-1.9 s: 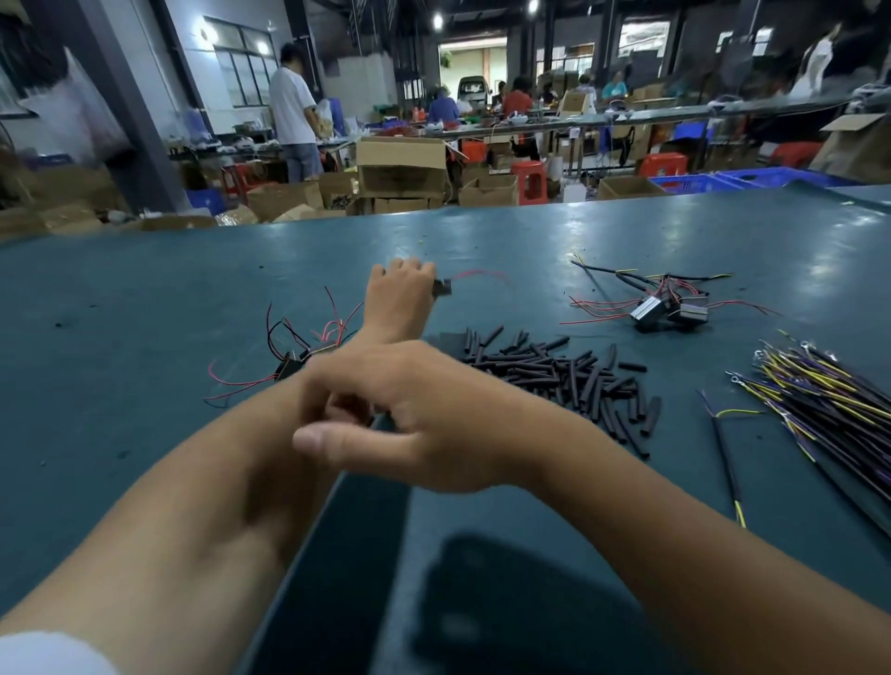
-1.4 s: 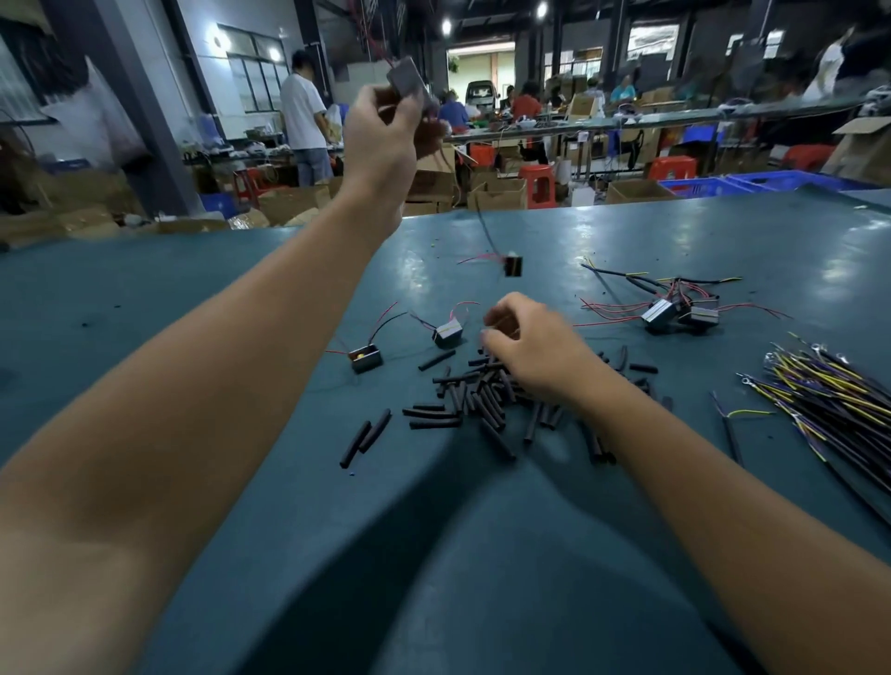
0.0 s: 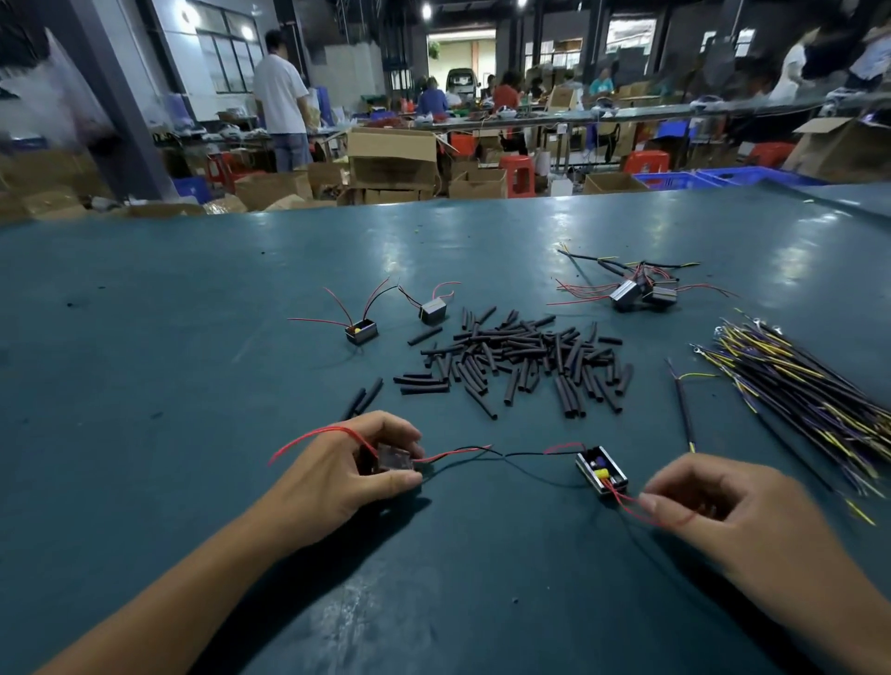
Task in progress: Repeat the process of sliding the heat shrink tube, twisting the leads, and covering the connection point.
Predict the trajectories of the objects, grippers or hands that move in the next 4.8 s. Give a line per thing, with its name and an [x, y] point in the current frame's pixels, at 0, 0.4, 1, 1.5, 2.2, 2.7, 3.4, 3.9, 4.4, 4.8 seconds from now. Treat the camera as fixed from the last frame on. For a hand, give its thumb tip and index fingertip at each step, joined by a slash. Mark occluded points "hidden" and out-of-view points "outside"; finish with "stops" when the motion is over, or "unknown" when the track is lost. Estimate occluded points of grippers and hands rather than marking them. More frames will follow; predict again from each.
small black module with red and black leads: [391, 459] [381, 463] hidden hidden [384, 471] [392, 477] [394, 486] [403, 484] [402, 493] [402, 495]
small black module with red and black leads: [601, 470] [600, 471] [598, 474] hidden hidden hidden [595, 471] [571, 461] [547, 457] [551, 459]
left hand: [420, 477]/[418, 440] [298, 361]/[302, 341] [429, 472]/[431, 454] [432, 455]/[430, 460] [387, 512]/[396, 455] [423, 484]/[421, 453] [423, 447]/[419, 451] [443, 445]/[438, 445] [459, 454]/[447, 457] [475, 490]/[461, 475]
right hand: [636, 514]/[644, 506] [727, 446]/[691, 431] [546, 447]/[562, 448] [476, 464]/[473, 438] [495, 452]/[507, 453] [503, 445]/[514, 458] [580, 380]/[584, 398] [539, 446]/[573, 440] [548, 459]/[536, 432] [541, 425]/[547, 425]

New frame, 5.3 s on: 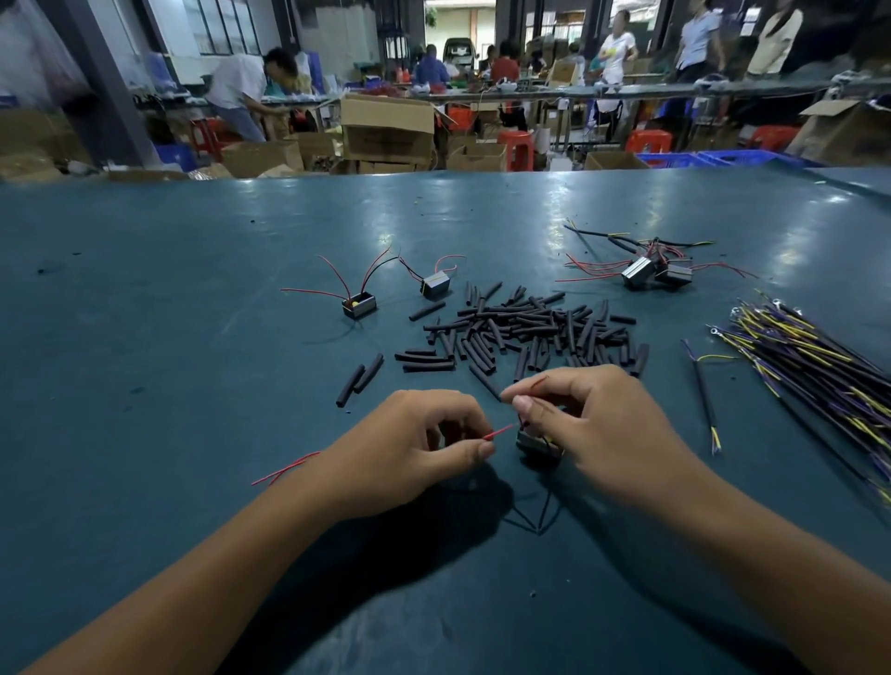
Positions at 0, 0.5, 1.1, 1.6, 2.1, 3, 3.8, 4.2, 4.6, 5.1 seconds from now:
small black module with red and black leads: [408, 482] [408, 485] [411, 483] [414, 484] [414, 487] [415, 489] [411, 487] [413, 489] [421, 489] [429, 490]
small black module with red and black leads: [540, 440] [546, 463] [538, 468] [535, 470] [538, 470] [545, 475] [545, 476] [547, 483] [543, 489] [543, 491]
left hand: [497, 446]/[485, 452] [478, 414]/[481, 419] [477, 409]/[477, 421] [487, 416]/[489, 385] [487, 419]/[473, 416] [485, 428]/[484, 430] [465, 410]/[465, 421] [465, 407]/[465, 422] [477, 404]/[471, 420] [492, 412]/[493, 418]
right hand: [514, 401]/[504, 403] [509, 395]/[496, 403] [503, 398]/[499, 404] [494, 409]/[490, 424] [495, 412]/[494, 433] [493, 408]/[496, 421] [509, 376]/[486, 389] [525, 375]/[498, 355] [518, 379]/[477, 370] [498, 411]/[494, 451]

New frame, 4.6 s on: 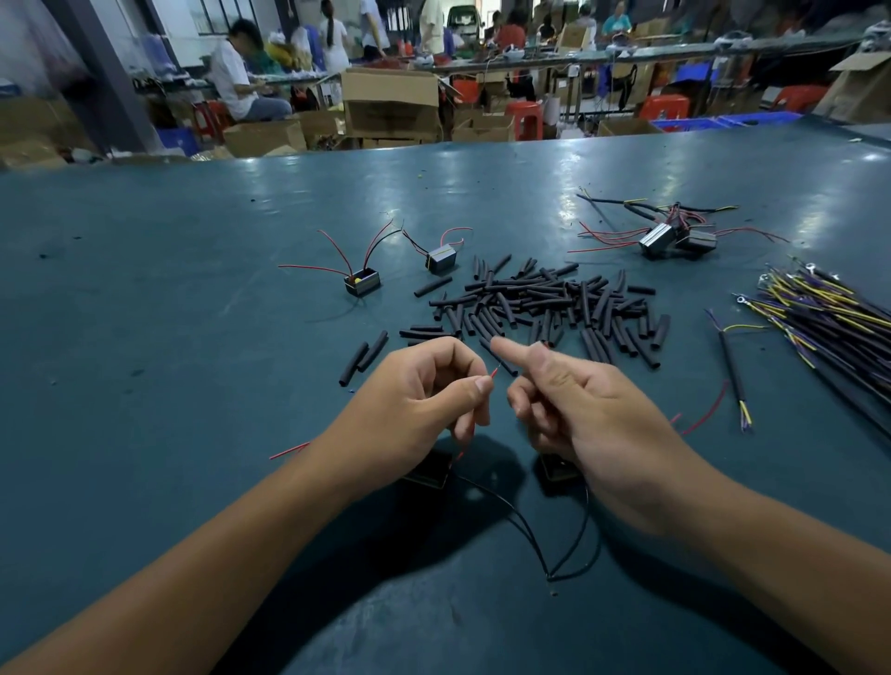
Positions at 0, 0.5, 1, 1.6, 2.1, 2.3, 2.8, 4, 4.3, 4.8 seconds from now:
small black module with red and black leads: [429, 469] [437, 470] [439, 472] [453, 482] [453, 480] [450, 476] [462, 483] [461, 472] stops
small black module with red and black leads: [560, 468] [560, 471] hidden hidden [550, 466] [549, 470] [570, 462] [567, 450] [563, 449] hidden
left hand: [487, 379]/[481, 397] [504, 387]/[505, 394] [508, 386]/[507, 398] [527, 408]/[528, 402] [511, 388]/[510, 391] [503, 378]/[501, 377] [528, 413]/[525, 406] [509, 391]/[502, 395] [510, 398]/[504, 404] [495, 367]/[489, 384]
right hand: [531, 350]/[487, 343] [510, 385]/[507, 429] [490, 399]/[468, 428] [495, 415]/[481, 414] [494, 404]/[503, 404] [502, 391]/[499, 397] [526, 366]/[519, 381] [514, 370]/[512, 380] [509, 373]/[507, 382] [502, 384]/[506, 401]

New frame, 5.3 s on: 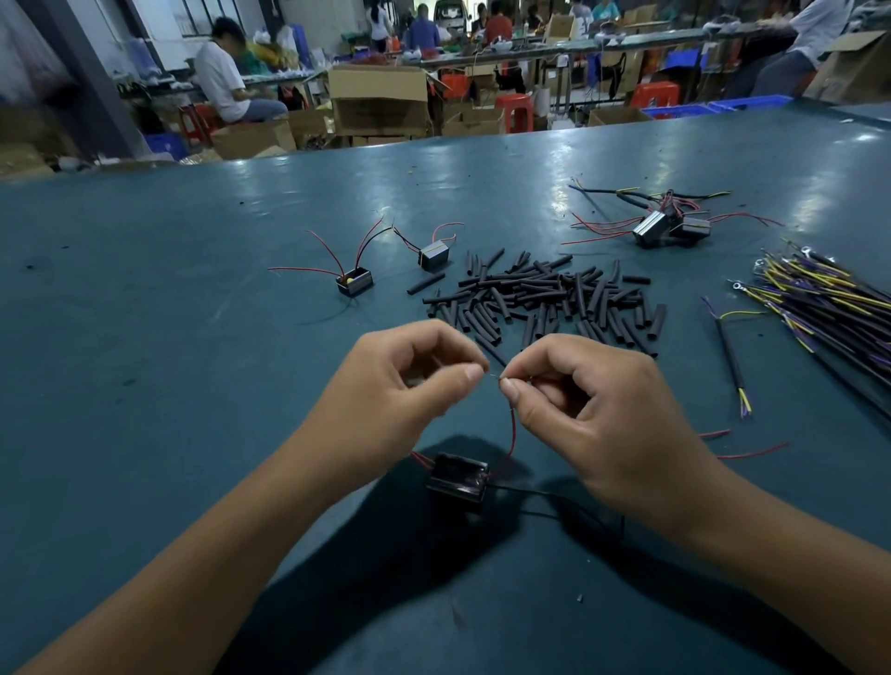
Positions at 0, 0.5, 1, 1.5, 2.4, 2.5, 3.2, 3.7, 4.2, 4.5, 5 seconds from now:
left hand: [479, 372]/[483, 385] [486, 383]/[485, 378] [491, 388]/[500, 371] [497, 377]/[491, 384] [490, 376]/[484, 374] [492, 376]/[482, 376] [487, 384]/[484, 375] [484, 369]/[477, 374] [499, 387]/[493, 408] [492, 384]/[488, 370] [487, 379]/[481, 384]

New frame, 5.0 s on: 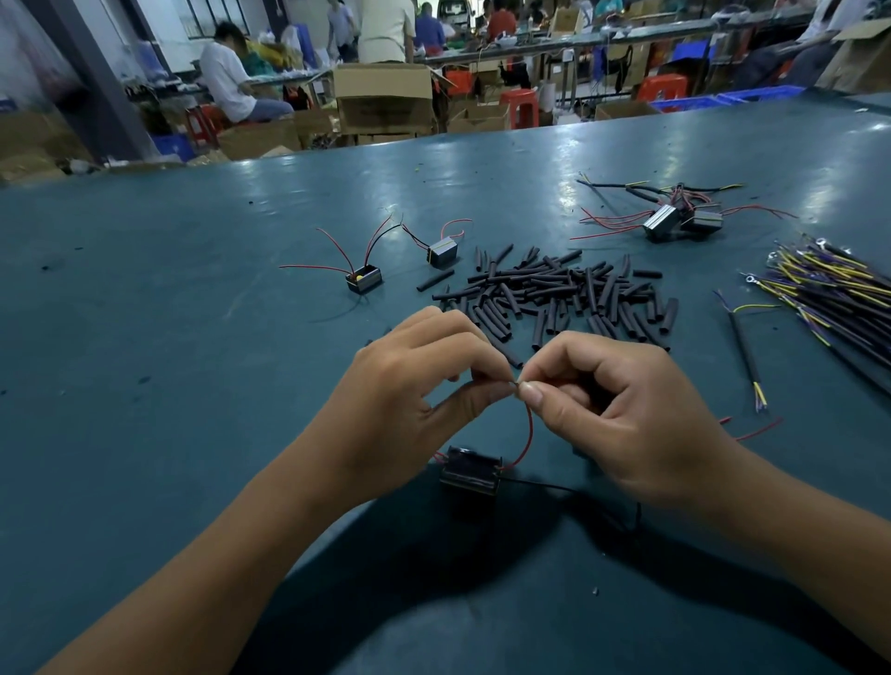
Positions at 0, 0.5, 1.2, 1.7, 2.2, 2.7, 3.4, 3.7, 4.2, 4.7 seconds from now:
small black module with red and black leads: [472, 470] [469, 476] [471, 470] [470, 474] [470, 475] [452, 437] [449, 431] [447, 436] [456, 444] [466, 453]
small black module with red and black leads: hidden hidden [581, 440] [580, 448] [598, 435] [616, 423] [628, 429] [619, 427] [606, 437] [598, 443]
left hand: [503, 372]/[496, 377] [496, 424]/[483, 442] [503, 368]/[496, 372] [501, 382]/[489, 395] [516, 404]/[505, 397] [475, 460]/[481, 394] [485, 458]/[477, 399] [496, 457]/[473, 417] [532, 376]/[520, 378] [531, 389]/[513, 375]
right hand: [519, 391]/[526, 402] [511, 414]/[513, 416] [519, 393]/[525, 405] [514, 403]/[521, 416] [525, 381]/[529, 392] [584, 312]/[568, 306] [570, 462]/[592, 455] [561, 372]/[580, 394] [544, 385]/[551, 403] [537, 390]/[539, 413]

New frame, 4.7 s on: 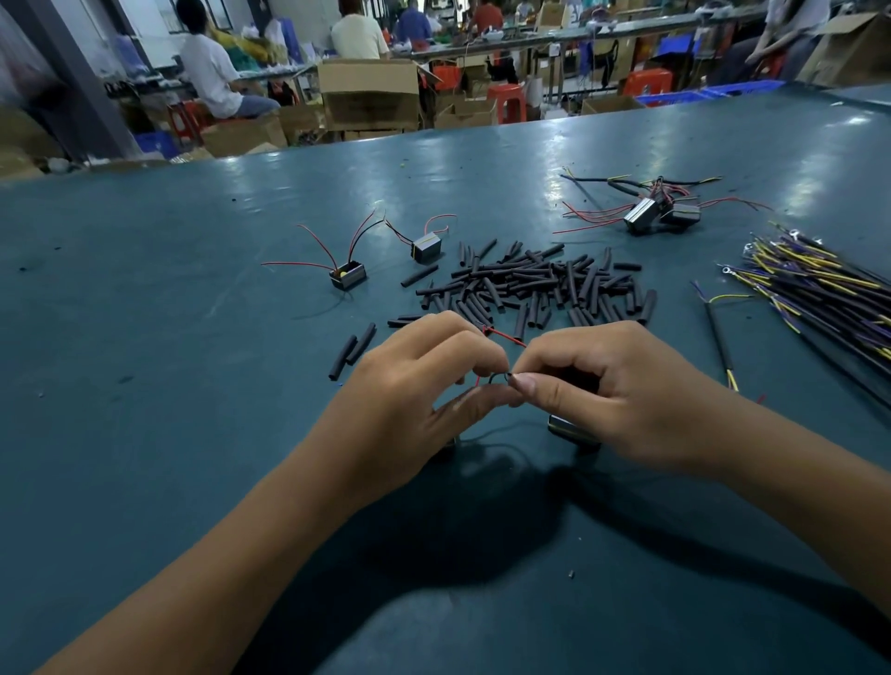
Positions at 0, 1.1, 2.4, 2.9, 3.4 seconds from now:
small black module with red and black leads: [574, 430] [553, 431] [556, 436] stops
left hand: [508, 379]/[491, 366] [496, 365]/[476, 366] [488, 375]/[478, 381] [484, 389]/[477, 385] [481, 363]/[469, 368]
right hand: [514, 380]/[516, 402] [485, 386]/[486, 394] [495, 391]/[497, 397] [498, 388]/[503, 397] [495, 392]/[498, 403]

